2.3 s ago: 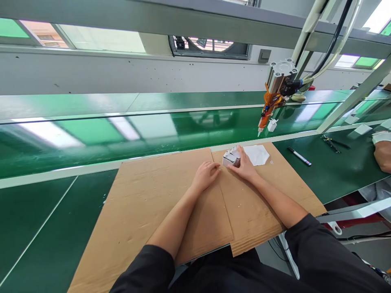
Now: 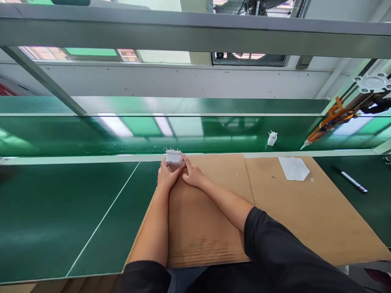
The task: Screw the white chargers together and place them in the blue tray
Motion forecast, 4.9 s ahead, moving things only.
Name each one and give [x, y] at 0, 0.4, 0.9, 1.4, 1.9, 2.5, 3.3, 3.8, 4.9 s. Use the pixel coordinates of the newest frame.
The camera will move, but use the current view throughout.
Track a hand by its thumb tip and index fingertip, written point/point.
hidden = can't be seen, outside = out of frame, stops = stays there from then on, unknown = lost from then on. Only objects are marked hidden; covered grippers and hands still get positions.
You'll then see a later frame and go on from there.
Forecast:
white charger: [272, 139] [272, 139] [257, 138] [215, 166] [210, 169] [212, 171] stops
left hand: [181, 166]/[165, 157] [183, 166]/[163, 157] [185, 165]/[160, 156] [210, 174]/[212, 168] [219, 176]/[212, 164] [219, 176]/[218, 168] [219, 175]/[215, 170] stops
right hand: [184, 174]/[181, 154] [212, 149]/[214, 133] [254, 139]/[262, 136] [217, 165]/[218, 161] [210, 169]/[215, 162] [220, 163]/[216, 162] [219, 166]/[215, 165] stops

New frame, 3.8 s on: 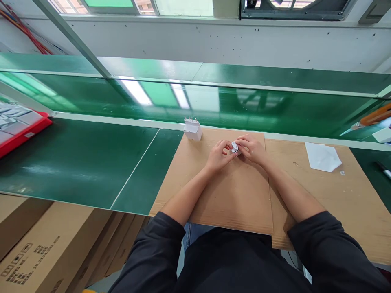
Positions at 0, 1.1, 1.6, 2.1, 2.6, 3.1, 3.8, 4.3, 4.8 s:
white charger: [235, 148] [235, 148] [236, 150] [236, 150] [237, 146] [236, 147] [235, 146] [234, 145] [214, 135]
left hand: [237, 153]/[232, 149] [236, 154]/[232, 149] [233, 147]/[228, 146] [233, 148]/[229, 146] [232, 151]/[235, 148] [230, 150]/[235, 143] [229, 152]/[236, 148] [230, 151]/[234, 144] [213, 143]/[213, 145]
right hand: [238, 146]/[232, 146] [237, 145]/[232, 145] [237, 145]/[233, 145] [236, 145]/[232, 144] [238, 142]/[236, 141] [239, 142]/[237, 141] [239, 141]/[237, 141] [239, 140]/[239, 141] [214, 127]/[218, 132]

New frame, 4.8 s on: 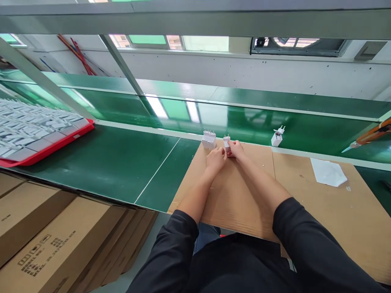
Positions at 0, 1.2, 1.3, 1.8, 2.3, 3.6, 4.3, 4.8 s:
white charger: [227, 146] [218, 143] stops
white charger: [277, 139] [242, 154] [242, 157] stops
left hand: [225, 153]/[224, 155] [242, 161]/[243, 153] [243, 162]/[242, 156] [246, 164]/[245, 159] stops
right hand: [226, 140]/[230, 144] [245, 161]/[240, 152] [245, 162]/[239, 149] [239, 155]/[238, 153] [243, 158]/[236, 156] [244, 160]/[237, 153] [243, 159]/[239, 160] [243, 160]/[238, 158]

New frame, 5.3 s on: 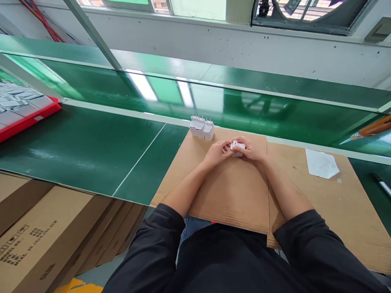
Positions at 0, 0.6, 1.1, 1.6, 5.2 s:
white charger: [238, 148] [235, 145] [234, 142] [228, 136] [218, 133]
left hand: [235, 152]/[233, 146] [231, 149]/[231, 143] [228, 145]/[229, 137] [224, 142]/[224, 134] [265, 215]/[268, 206]
right hand: [234, 147]/[231, 143] [235, 144]/[231, 139] [234, 147]/[231, 138] [227, 141]/[226, 134] [238, 154]/[234, 148]

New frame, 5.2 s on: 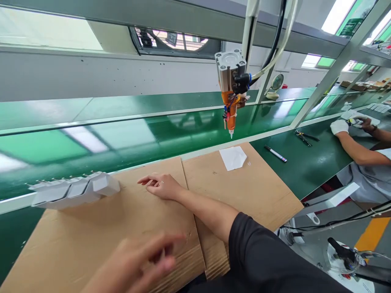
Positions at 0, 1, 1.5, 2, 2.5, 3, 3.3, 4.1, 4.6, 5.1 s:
left hand: [169, 259]/[177, 240] [137, 187]/[139, 187] [138, 186]/[137, 187] [136, 187]/[137, 187] [136, 189]/[136, 189] [137, 192]/[138, 194] [139, 193]/[137, 199] [141, 194]/[143, 198] stops
right hand: [147, 189]/[136, 186] [143, 187]/[133, 174] [145, 187]/[133, 175] [143, 191]/[130, 179] [142, 196]/[127, 186] [142, 198]/[129, 192] [146, 200]/[128, 196] [150, 200]/[132, 197] [152, 200]/[135, 197] [153, 199]/[136, 198]

